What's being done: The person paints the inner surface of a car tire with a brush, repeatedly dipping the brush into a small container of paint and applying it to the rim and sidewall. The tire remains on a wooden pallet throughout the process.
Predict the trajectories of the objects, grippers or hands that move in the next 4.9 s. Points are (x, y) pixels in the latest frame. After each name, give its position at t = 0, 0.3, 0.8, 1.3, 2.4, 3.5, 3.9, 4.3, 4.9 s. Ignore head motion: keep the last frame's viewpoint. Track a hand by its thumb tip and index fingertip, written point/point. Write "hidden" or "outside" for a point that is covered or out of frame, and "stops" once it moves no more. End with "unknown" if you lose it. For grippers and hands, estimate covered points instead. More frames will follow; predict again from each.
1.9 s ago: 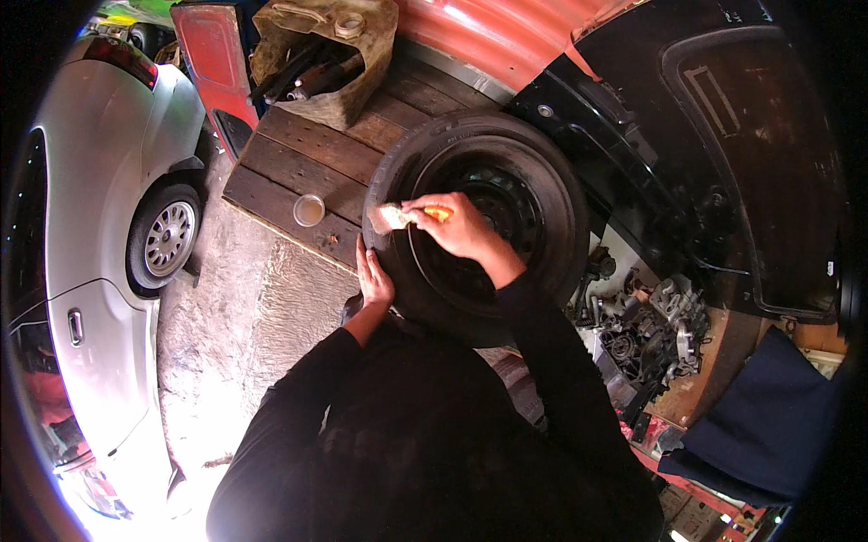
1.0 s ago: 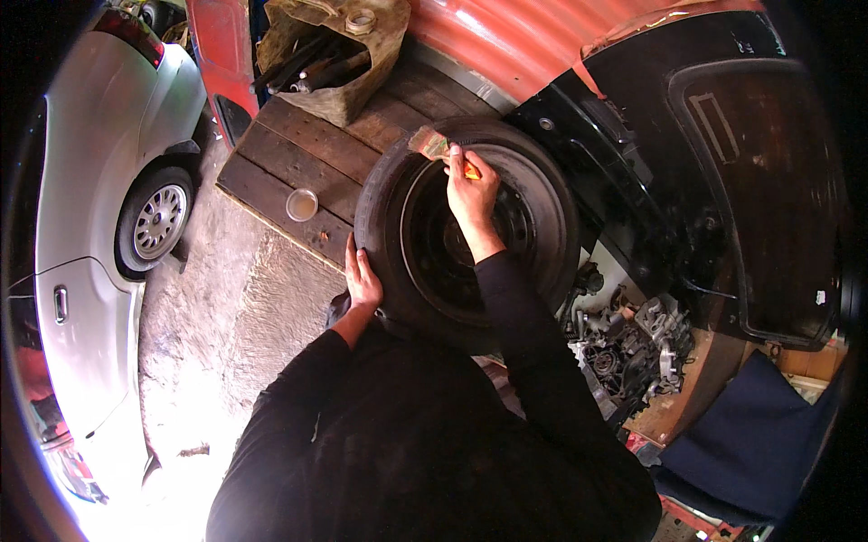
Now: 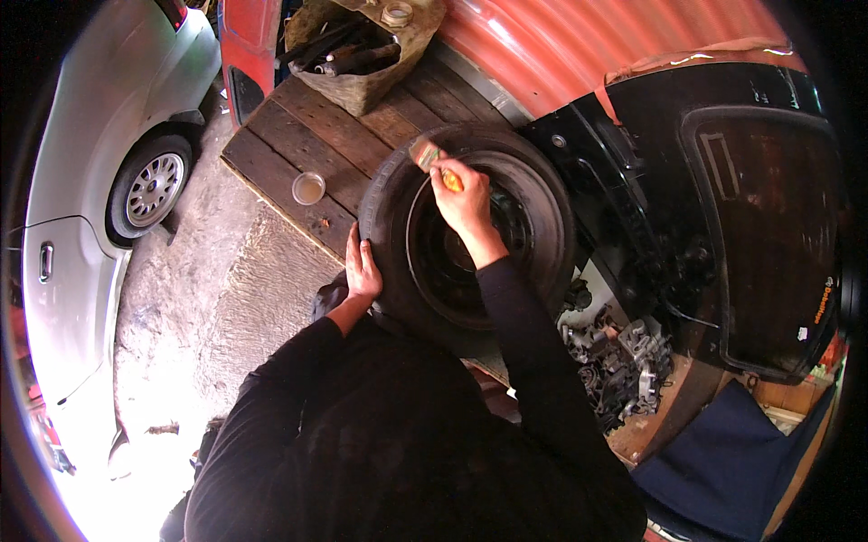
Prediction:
paintbrush with yellow-orange handle: (435, 164) (438, 159) (419, 187) (402, 231) (510, 144) (527, 156) (431, 158) (567, 194) (485, 145)
right hand: (433, 170)/(435, 165) (438, 163)/(440, 158) (421, 194)/(422, 186) (407, 237)/(404, 230) (514, 139)/(516, 142) (528, 151)/(528, 153) (433, 159)/(436, 158) (574, 189)/(573, 194) (485, 146)/(489, 146)

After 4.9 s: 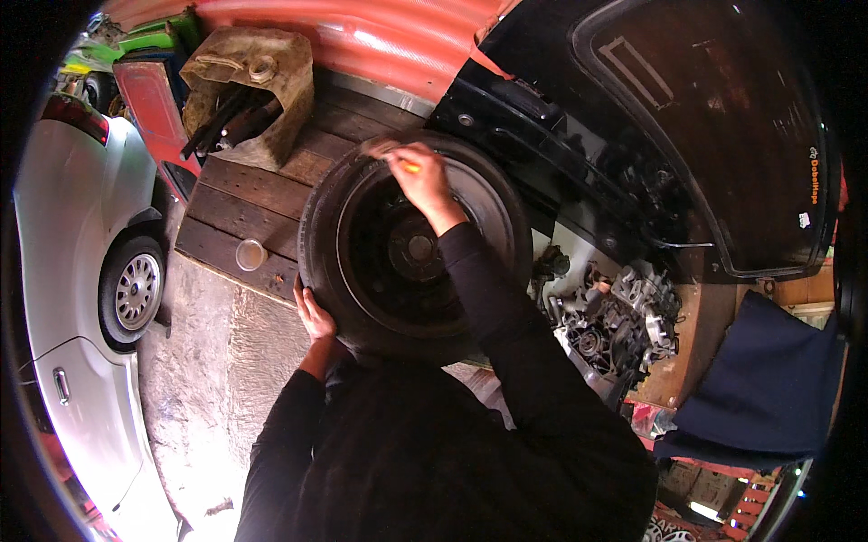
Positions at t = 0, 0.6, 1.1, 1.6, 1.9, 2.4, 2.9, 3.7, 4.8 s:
paintbrush with yellow-orange handle: (391, 154) (477, 163) (492, 178) (472, 142) (529, 178) (527, 178) (446, 137) (408, 132) (429, 132)
left hand: (303, 289)/(299, 272) (302, 291)/(298, 273) (298, 293)/(292, 277) (300, 292)/(294, 275) (298, 291)/(294, 274) (294, 294)/(290, 287) (303, 292)/(296, 282) (316, 288)/(307, 279) (367, 322)/(313, 284)
right hand: (390, 157)/(395, 154) (478, 163)/(480, 158) (493, 176)/(498, 175) (477, 148)/(475, 140) (523, 175)/(523, 172) (525, 169)/(520, 166) (446, 140)/(441, 133) (399, 129)/(399, 125) (420, 132)/(425, 125)

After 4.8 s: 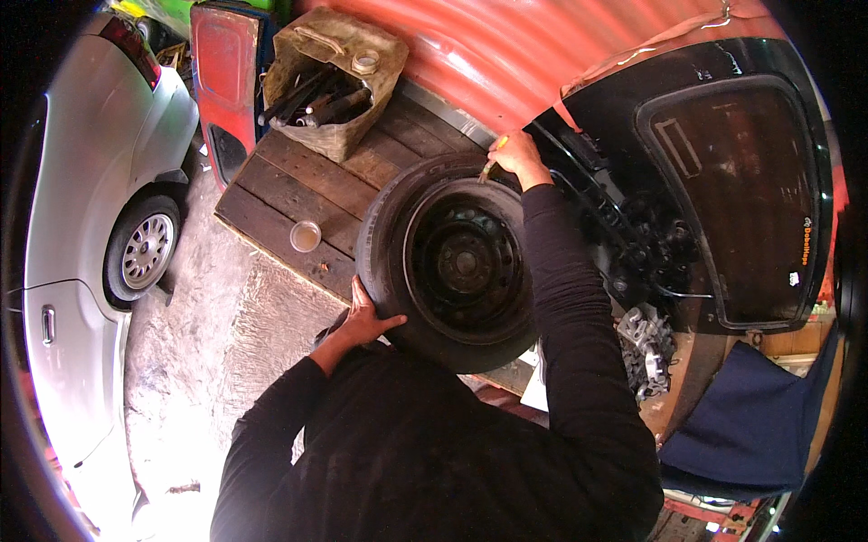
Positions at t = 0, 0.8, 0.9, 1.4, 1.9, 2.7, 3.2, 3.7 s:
paintbrush with yellow-orange handle: (492, 159) (426, 177) (426, 181) (392, 218) (391, 232) (385, 263) (382, 250) (391, 278)
right hand: (485, 157)/(490, 151) (427, 169)/(433, 169) (428, 168)/(433, 170) (391, 205)/(397, 199) (385, 231)/(391, 226) (380, 269)/(382, 263) (379, 262)/(385, 255) (386, 277)/(389, 269)

